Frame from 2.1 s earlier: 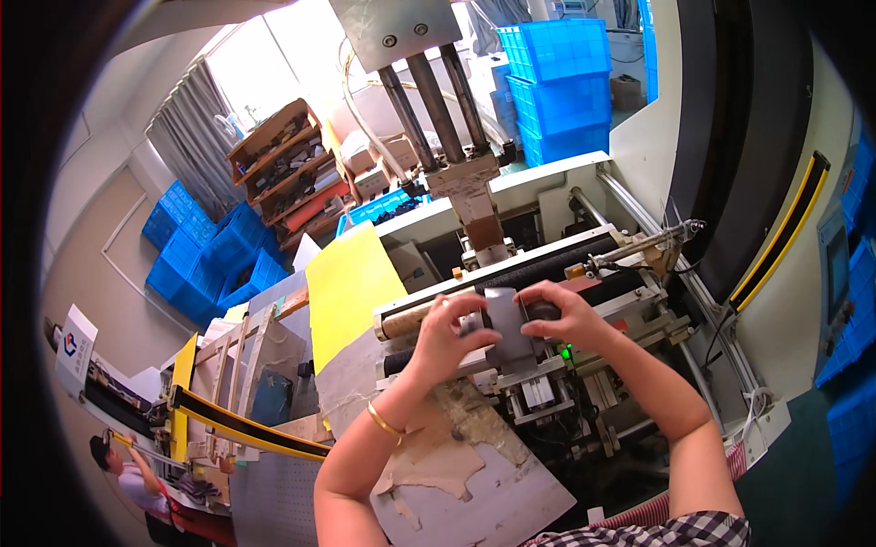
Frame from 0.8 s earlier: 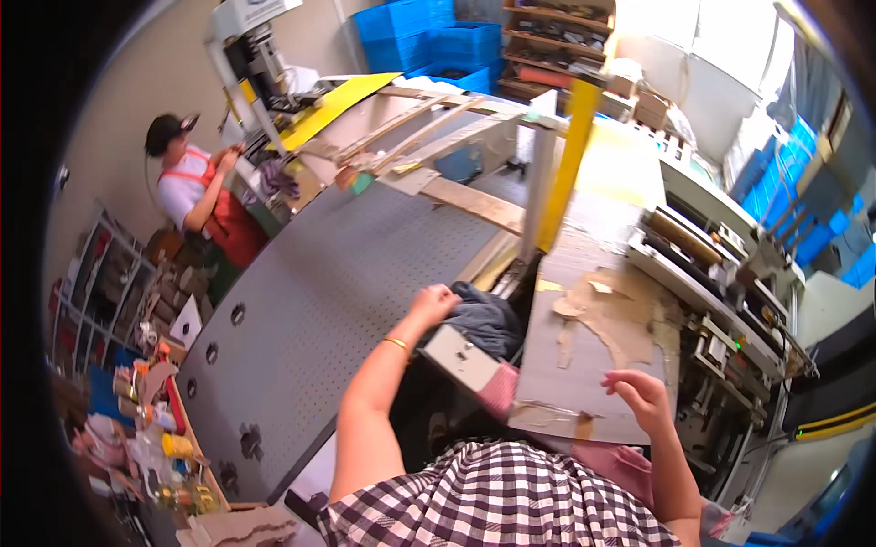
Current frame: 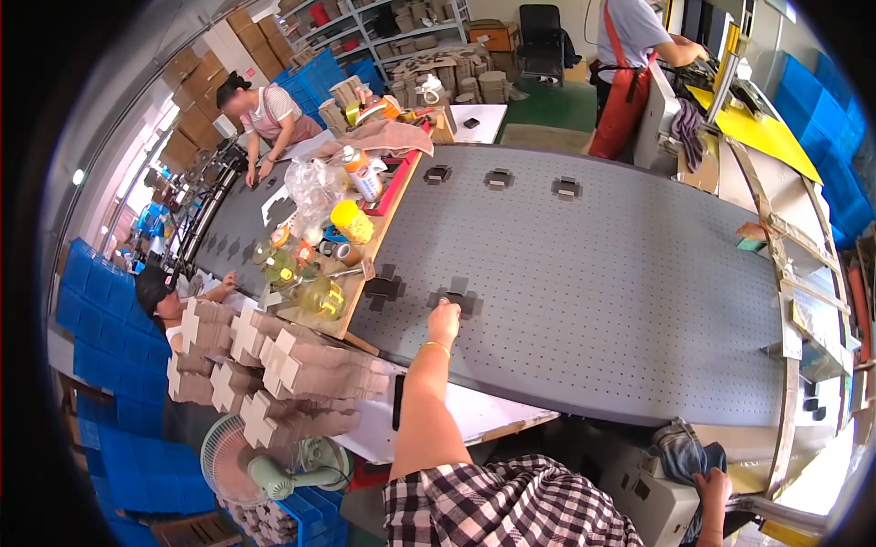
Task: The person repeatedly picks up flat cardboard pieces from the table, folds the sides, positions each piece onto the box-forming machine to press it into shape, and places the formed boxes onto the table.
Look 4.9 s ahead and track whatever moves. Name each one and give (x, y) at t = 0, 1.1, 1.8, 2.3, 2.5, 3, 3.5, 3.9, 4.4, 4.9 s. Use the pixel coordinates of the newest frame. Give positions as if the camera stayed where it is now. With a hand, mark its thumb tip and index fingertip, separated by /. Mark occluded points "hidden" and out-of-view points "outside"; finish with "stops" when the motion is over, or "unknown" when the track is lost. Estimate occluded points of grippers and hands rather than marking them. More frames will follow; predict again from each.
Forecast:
dark cardboard box blank: (383, 287) (383, 287) (383, 287) (383, 287) (383, 287) (383, 287) (604, 349) hidden hidden hidden
left hand: (457, 313)/(457, 302) outside unknown
right hand: (694, 479)/(707, 484) outside unknown

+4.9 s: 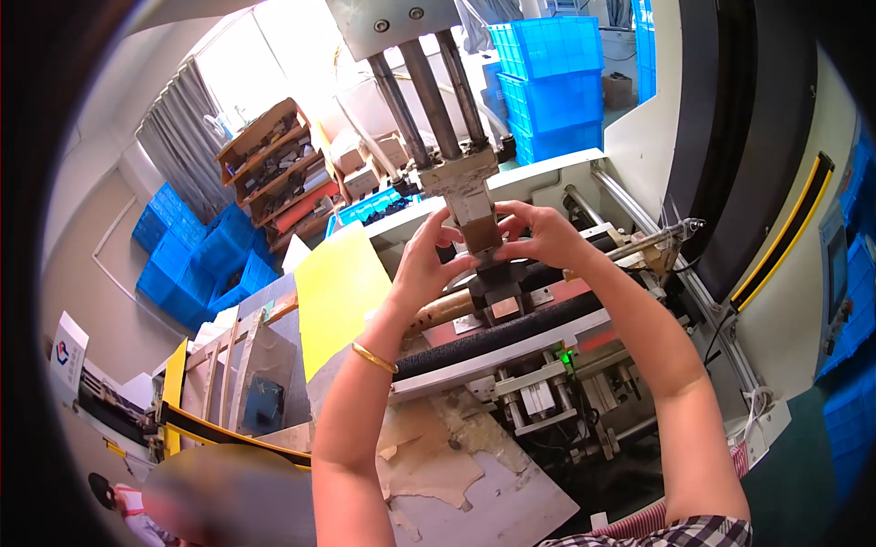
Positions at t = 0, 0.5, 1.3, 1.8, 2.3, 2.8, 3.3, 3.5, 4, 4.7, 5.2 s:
dark cardboard box blank: hidden hidden hidden outside outside (500, 446) (500, 271) (478, 284) hidden hidden hidden
left hand: (475, 262)/(452, 206) (340, 467)/(348, 470) outside outside outside (491, 449)/(489, 417) (482, 260)/(459, 200) (461, 334)/(430, 272) (356, 526)/(353, 526) outside outside
right hand: (500, 251)/(492, 206) (531, 474)/(525, 477) (359, 506)/(359, 504) (366, 523)/(361, 522) outside (524, 435)/(510, 389) (505, 248)/(493, 209) (566, 262)/(554, 243) (415, 543)/(409, 541) (361, 505)/(360, 503) (381, 542)/(376, 539)

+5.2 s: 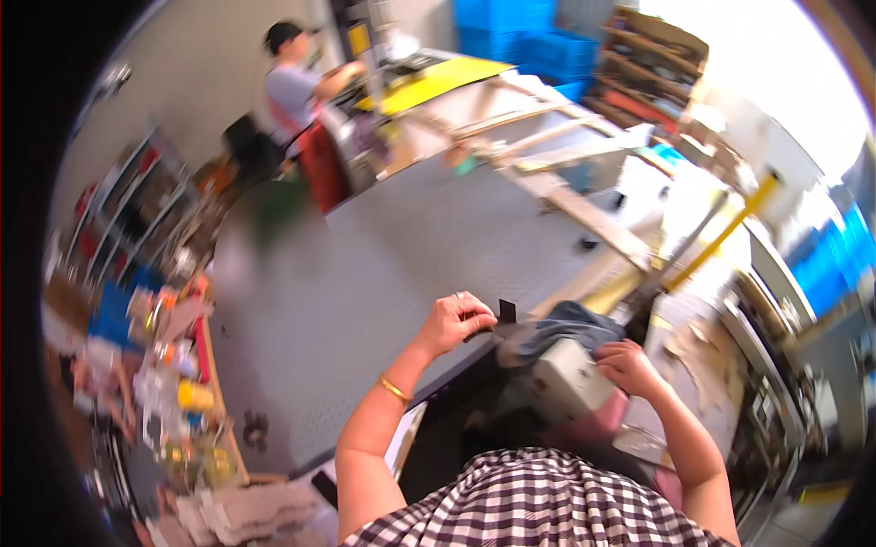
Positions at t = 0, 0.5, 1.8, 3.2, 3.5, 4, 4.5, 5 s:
dark cardboard box blank: (501, 321) (731, 441) hidden hidden hidden hidden hidden hidden
dark cardboard box blank: (255, 431) (255, 431) (255, 431) (674, 410) (774, 497) (832, 416) (836, 357) hidden
left hand: (491, 320)/(489, 318) (736, 433)/(740, 428) (665, 311)/(644, 318) (615, 389)/(621, 381) (720, 459)/(724, 453) (763, 407)/(785, 392) (814, 335)/(833, 307) (632, 294)/(622, 304)
right hand: (604, 371)/(599, 363) (729, 444)/(736, 421) (700, 444)/(693, 438) (660, 416)/(670, 388) (706, 471)/(718, 449) (779, 419)/(797, 398) (821, 346)/(834, 327) (720, 459)/(713, 456)

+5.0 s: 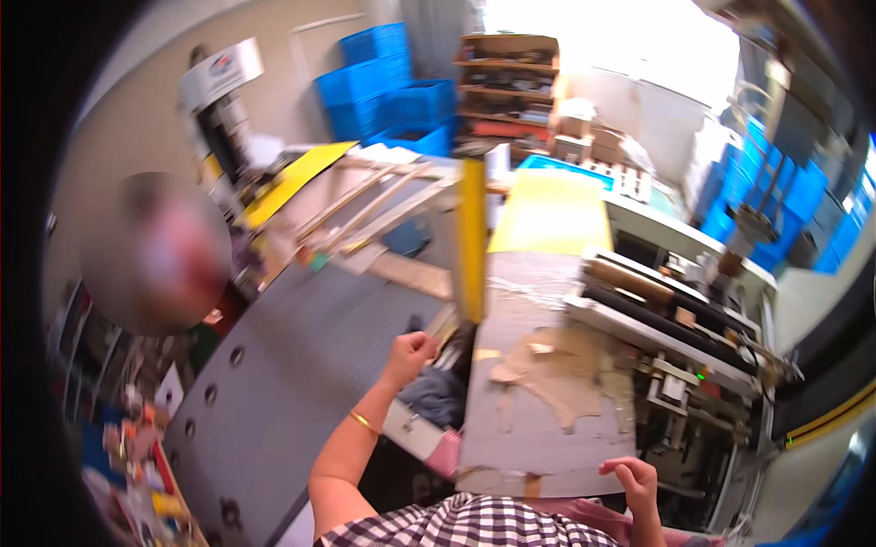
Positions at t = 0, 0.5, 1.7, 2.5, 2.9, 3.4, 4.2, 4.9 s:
dark cardboard box blank: (230, 516) (230, 516) (466, 472) (699, 296) (708, 287) hidden hidden hidden
dark cardboard box blank: hidden (212, 544) (212, 544) (212, 544) (212, 544) (212, 544) (241, 512) (512, 494)
left hand: (439, 340)/(436, 352) (409, 424)/(416, 409) (464, 450)/(463, 437) (692, 282)/(696, 247) (697, 281)/(703, 253) (325, 396)/(332, 413) (253, 518)/(255, 518) (514, 475)/(518, 464)
right hand: (616, 466)/(606, 466) (426, 371)/(425, 366) (497, 455)/(493, 422) (712, 292)/(719, 270) (758, 295)/(756, 278) (504, 477)/(493, 477) (333, 475)/(332, 468) (539, 489)/(537, 461)

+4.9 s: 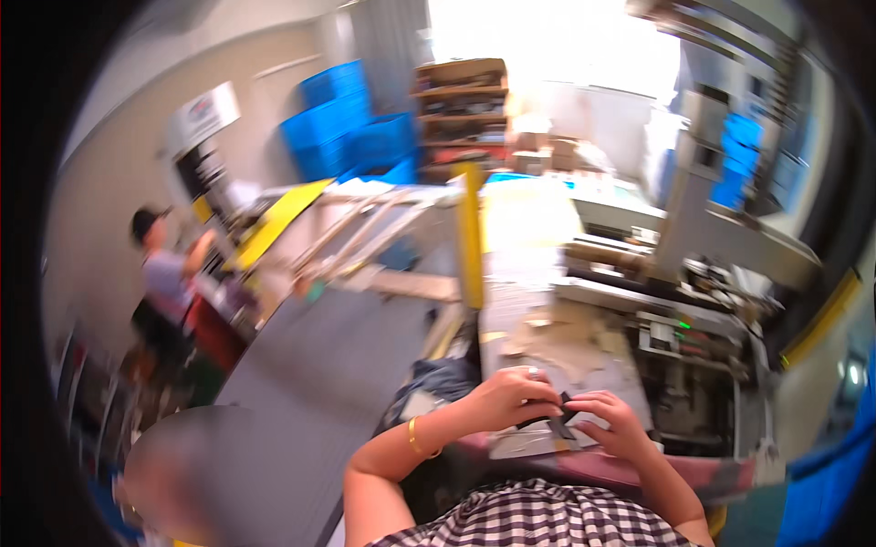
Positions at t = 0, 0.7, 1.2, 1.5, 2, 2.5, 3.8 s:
dark cardboard box blank: (560, 417) (681, 275) (687, 243) hidden hidden hidden hidden
dark cardboard box blank: outside outside outside outside (260, 534) (268, 515) (729, 266)
left hand: (555, 413)/(555, 403) (667, 273)/(669, 244) (675, 256)/(673, 212) (530, 321)/(514, 326) (287, 533)/(277, 531) (278, 527)/(279, 527) (656, 310)/(667, 284)
right hand: (577, 430)/(571, 403) (689, 275)/(689, 257) (729, 246)/(726, 235) (585, 429)/(575, 426) (394, 450)/(386, 441) (369, 468)/(363, 461) (683, 313)/(693, 280)

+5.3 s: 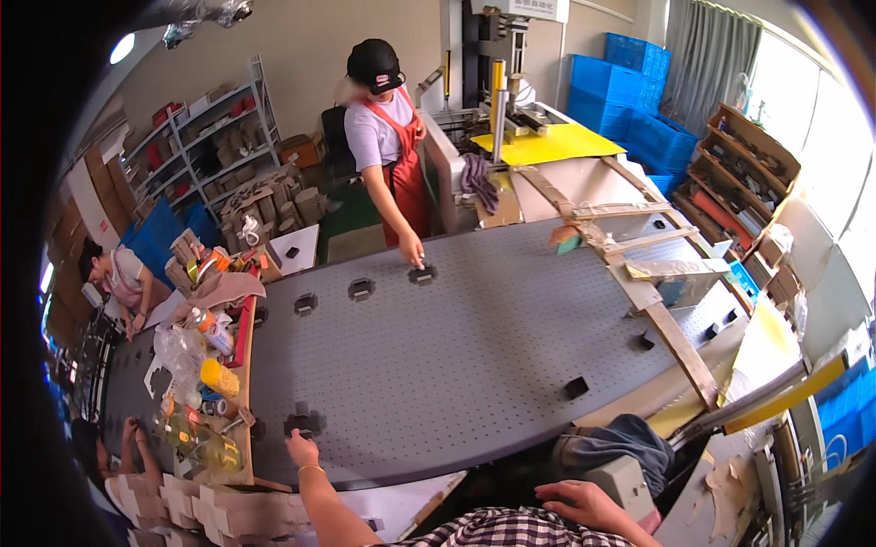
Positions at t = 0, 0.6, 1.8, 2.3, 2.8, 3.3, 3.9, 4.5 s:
dark cardboard box blank: (304, 424) (464, 405) (799, 511) (818, 485) hidden hidden hidden hidden
dark cardboard box blank: (256, 429) (256, 429) (256, 429) (256, 429) (256, 429) (297, 424) (539, 451) hidden
left hand: (309, 442)/(298, 433) (459, 402)/(460, 404) (786, 501)/(803, 487) (818, 478)/(842, 451) (587, 397)/(583, 404) (300, 443)/(290, 432) (512, 424)/(513, 424) outside
right hand: (547, 505)/(540, 491) (574, 526)/(571, 507) (790, 512)/(805, 497) unknown

